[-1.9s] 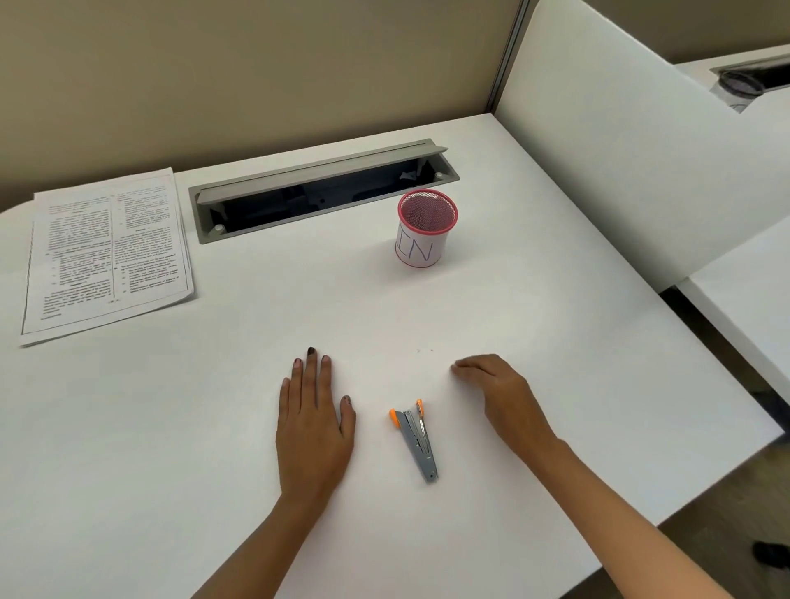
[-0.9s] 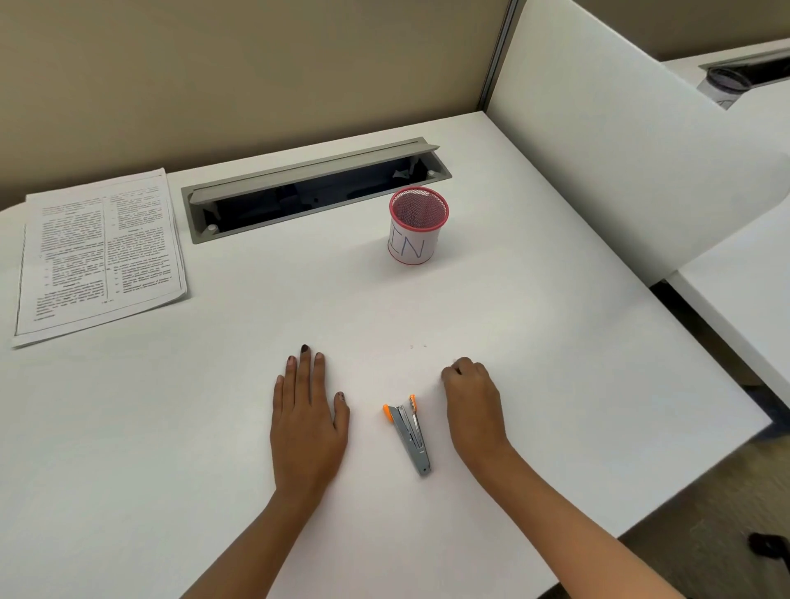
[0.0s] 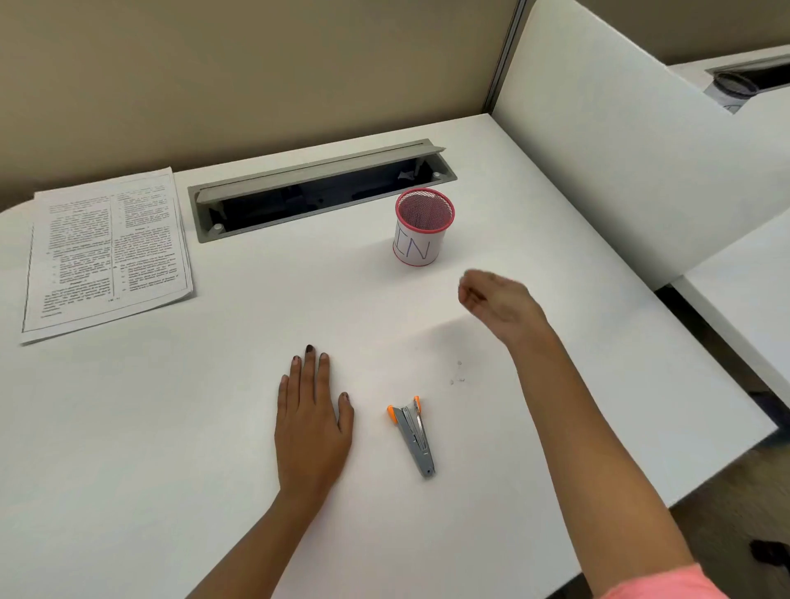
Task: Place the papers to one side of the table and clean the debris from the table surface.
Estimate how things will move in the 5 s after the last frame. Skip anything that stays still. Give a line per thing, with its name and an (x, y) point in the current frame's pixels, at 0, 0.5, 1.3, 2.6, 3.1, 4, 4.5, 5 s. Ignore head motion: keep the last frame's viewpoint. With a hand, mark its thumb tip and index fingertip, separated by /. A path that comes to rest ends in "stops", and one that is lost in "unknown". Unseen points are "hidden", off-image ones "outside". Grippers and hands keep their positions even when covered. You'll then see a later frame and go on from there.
small pinch of debris bits: (458, 375) (458, 375) (458, 375) (453, 390) (453, 329) (453, 212) (439, 195) hidden
right hand: (461, 282)/(465, 279) (441, 176)/(428, 176) (479, 335)/(456, 330) (475, 460)/(456, 430) (478, 389)/(465, 387) (458, 218)/(459, 210) (461, 201)/(442, 196) (419, 367)/(414, 366)

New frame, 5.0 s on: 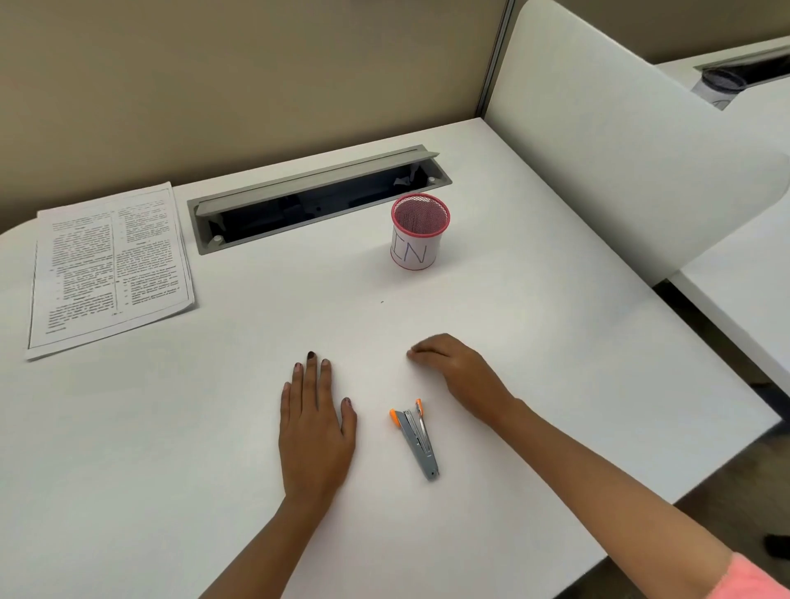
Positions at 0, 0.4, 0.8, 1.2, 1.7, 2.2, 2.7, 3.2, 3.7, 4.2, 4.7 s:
tiny grey debris specks: (424, 350) (424, 350) (424, 350) (409, 341) (389, 329) (370, 317) (379, 329) (386, 326) (391, 326) (391, 326) (388, 333)
right hand: (419, 370)/(415, 369) (515, 392)/(507, 365) (450, 410)/(481, 373) (407, 361)/(437, 316) (384, 307)/(385, 273) (387, 317)/(378, 315) (397, 329)/(383, 326) (398, 323)/(389, 326) (405, 263)/(403, 257) (438, 194)/(424, 193) (408, 320)/(393, 331)

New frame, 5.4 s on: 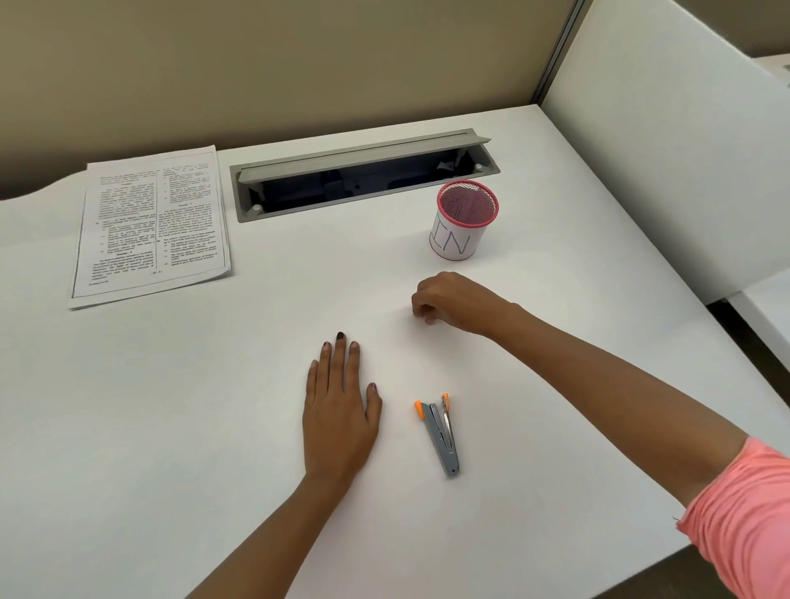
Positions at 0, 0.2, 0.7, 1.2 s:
tiny grey debris specks: (423, 320) (423, 318) (425, 316) (480, 198)
right hand: (435, 314)/(429, 315) (437, 308)/(431, 314) (442, 316)/(431, 316) (492, 196)/(486, 190)

